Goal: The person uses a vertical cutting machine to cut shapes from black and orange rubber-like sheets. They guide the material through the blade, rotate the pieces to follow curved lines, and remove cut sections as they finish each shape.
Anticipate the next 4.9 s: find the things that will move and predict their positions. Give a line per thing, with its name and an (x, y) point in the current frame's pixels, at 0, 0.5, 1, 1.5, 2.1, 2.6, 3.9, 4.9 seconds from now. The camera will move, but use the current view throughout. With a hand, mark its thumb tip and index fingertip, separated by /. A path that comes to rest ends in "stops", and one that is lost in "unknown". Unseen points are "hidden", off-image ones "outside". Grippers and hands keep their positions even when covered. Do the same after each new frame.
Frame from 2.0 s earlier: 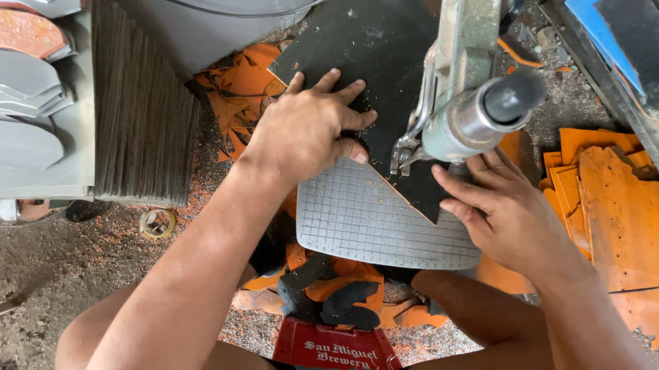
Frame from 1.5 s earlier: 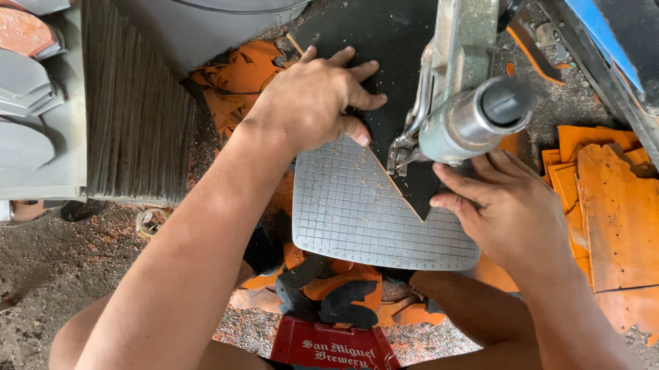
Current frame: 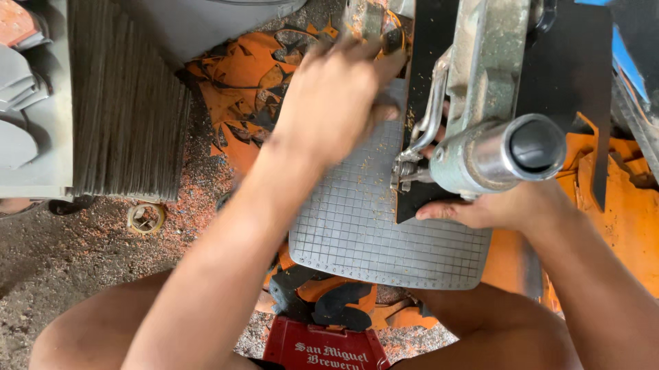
black and orange rubber sheet: (520, 87) (547, 135) (560, 168) (557, 198) (559, 183) (566, 162) (333, 104) (320, 143)
left hand: (392, 113)/(398, 62) (397, 218)/(387, 208) (379, 204)/(377, 199) (376, 188)/(373, 178) (377, 171)/(367, 159) (377, 166)/(392, 138) (342, 273)/(354, 249) (367, 264)/(348, 187)
right hand: (426, 224)/(433, 159) (411, 215)/(429, 170) (425, 225)/(434, 170) (411, 222)/(438, 176) (416, 208)/(437, 161) (417, 196)/(434, 152) (385, 264)/(394, 240) (429, 262)/(420, 247)

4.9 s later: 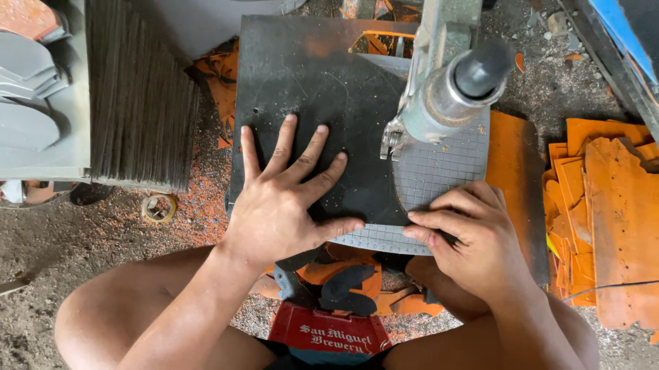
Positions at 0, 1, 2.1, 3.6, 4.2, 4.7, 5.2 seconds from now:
black and orange rubber sheet: (314, 118) (319, 113) (323, 107) (319, 80) (301, 87) (277, 123) (272, 132)
left hand: (360, 231)/(341, 160) (356, 223)/(343, 156) (357, 217)/(344, 149) (363, 183)/(349, 113) (371, 181)/(337, 120) (328, 221)/(318, 162) (337, 217)/(323, 173)
right hand: (420, 232)/(410, 216) (411, 233)/(411, 216) (411, 224)/(415, 211) (415, 183)/(426, 170) (423, 169)/(434, 151) (431, 144)/(444, 126) (440, 120)/(453, 103)

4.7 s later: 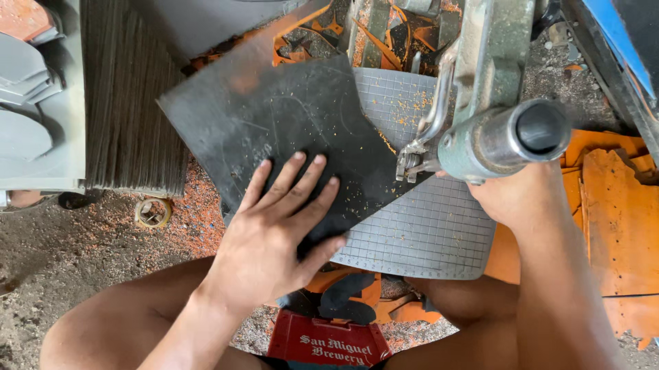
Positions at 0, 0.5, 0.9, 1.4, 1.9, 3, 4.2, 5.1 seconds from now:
black and orange rubber sheet: (288, 139) (282, 147) (282, 149) (284, 145) (287, 169) (398, 293) (407, 277) (407, 257)
left hand: (341, 244)/(333, 182) (350, 239)/(337, 193) (358, 235)/(342, 194) (363, 226)/(345, 188) (375, 241)/(351, 188) (381, 306)/(387, 242) (384, 274)/(390, 221) (383, 247)/(388, 195)
right hand: (446, 163)/(461, 145) (456, 139)/(470, 122) (452, 117)/(465, 99) (457, 99)/(470, 83) (493, 107)/(513, 91) (437, 285)/(436, 244) (450, 244)/(443, 218) (455, 221)/(448, 195)

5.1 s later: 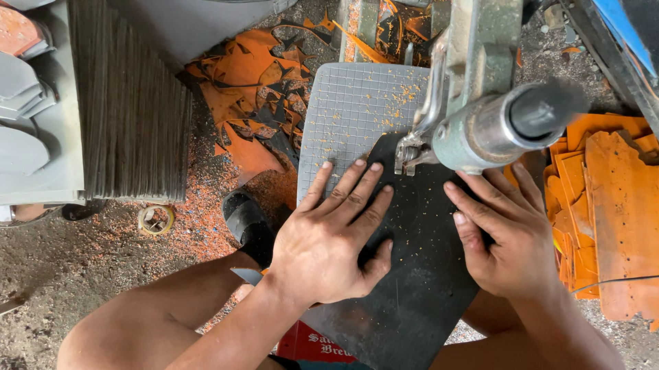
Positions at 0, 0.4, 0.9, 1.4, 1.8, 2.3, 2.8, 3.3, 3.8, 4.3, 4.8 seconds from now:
black and orange rubber sheet: (410, 252) (411, 246) (415, 236) (429, 224) (433, 214) (436, 204) (438, 194) (437, 182) (434, 171) (432, 160) (430, 146)
left hand: (384, 243)/(387, 190) (394, 231)/(371, 156) (403, 215)/(370, 138) (373, 248)/(355, 170) (344, 263)/(352, 207) (360, 259)/(359, 206) (363, 246)/(362, 195) (364, 234)/(363, 182) (371, 227)/(365, 174) (376, 221)/(368, 167) (381, 209)/(367, 158)
right hand: (457, 212)/(448, 186) (459, 199)/(448, 174) (471, 175)/(466, 162) (370, 323)/(421, 250) (385, 329)/(434, 250) (414, 319)/(449, 236) (415, 307)/(449, 224) (420, 291)/(451, 210) (432, 284)/(456, 198) (440, 265)/(459, 181) (450, 249)/(467, 165)

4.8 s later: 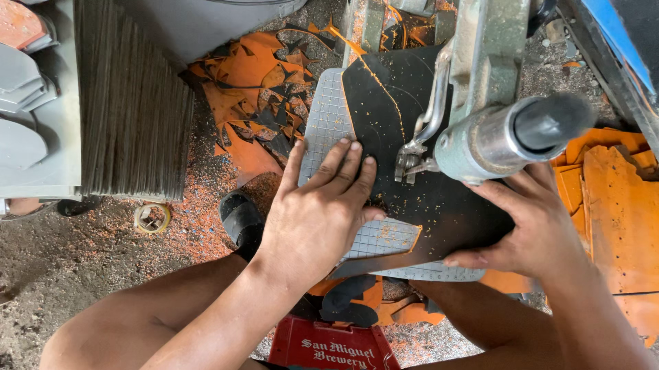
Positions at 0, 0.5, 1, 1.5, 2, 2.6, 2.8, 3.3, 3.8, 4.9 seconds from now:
black and orange rubber sheet: (430, 154) (425, 132) (411, 106) (398, 102) (388, 98) (367, 88) (366, 86) (338, 108) (316, 134) (308, 137)
left hand: (380, 216)/(368, 164) (390, 206)/(364, 157) (396, 198)/(361, 161) (348, 189)/(350, 153) (356, 186)/(351, 154) (357, 185)/(343, 159) (352, 192)/(333, 160) (365, 204)/(376, 123) (387, 212)/(351, 142) (396, 196)/(357, 136)
right hand: (448, 258)/(467, 175) (466, 237)/(476, 155) (478, 211)/(496, 106) (426, 199)/(446, 147) (432, 183)/(439, 141) (443, 166)/(433, 97) (435, 153)/(431, 75) (442, 178)/(448, 157) (410, 240)/(420, 200) (411, 216)/(421, 179)

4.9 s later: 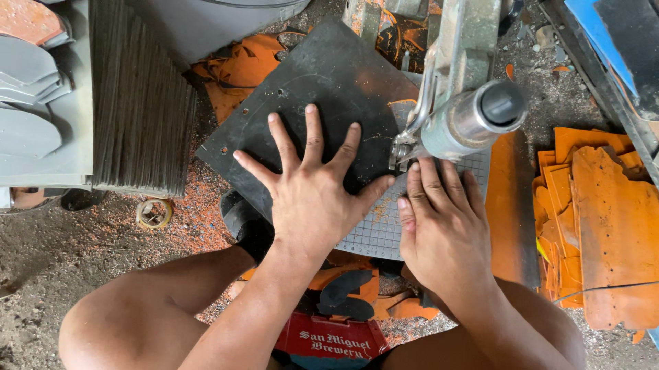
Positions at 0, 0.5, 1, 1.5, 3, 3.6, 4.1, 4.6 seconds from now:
black and orange rubber sheet: (309, 128) (311, 118) (304, 102) (289, 107) (451, 190) (444, 200) (432, 187) (436, 185)
black sole-shaped rubber cutout: hidden hidden (361, 161) (360, 265) (394, 292) stops
left hand: (390, 184)/(354, 128) (366, 187)/(371, 140) (368, 169)/(364, 119) (317, 172)/(333, 128) (349, 238)/(375, 215) (360, 243)/(365, 213) (356, 217)/(319, 164) (361, 216)/(320, 163)
right hand: (403, 203)/(414, 169) (404, 195)/(417, 161) (405, 181)/(425, 147) (352, 302)/(362, 260) (440, 253)/(452, 175) (417, 245)/(438, 177) (414, 239)/(437, 167) (411, 230)/(436, 163)

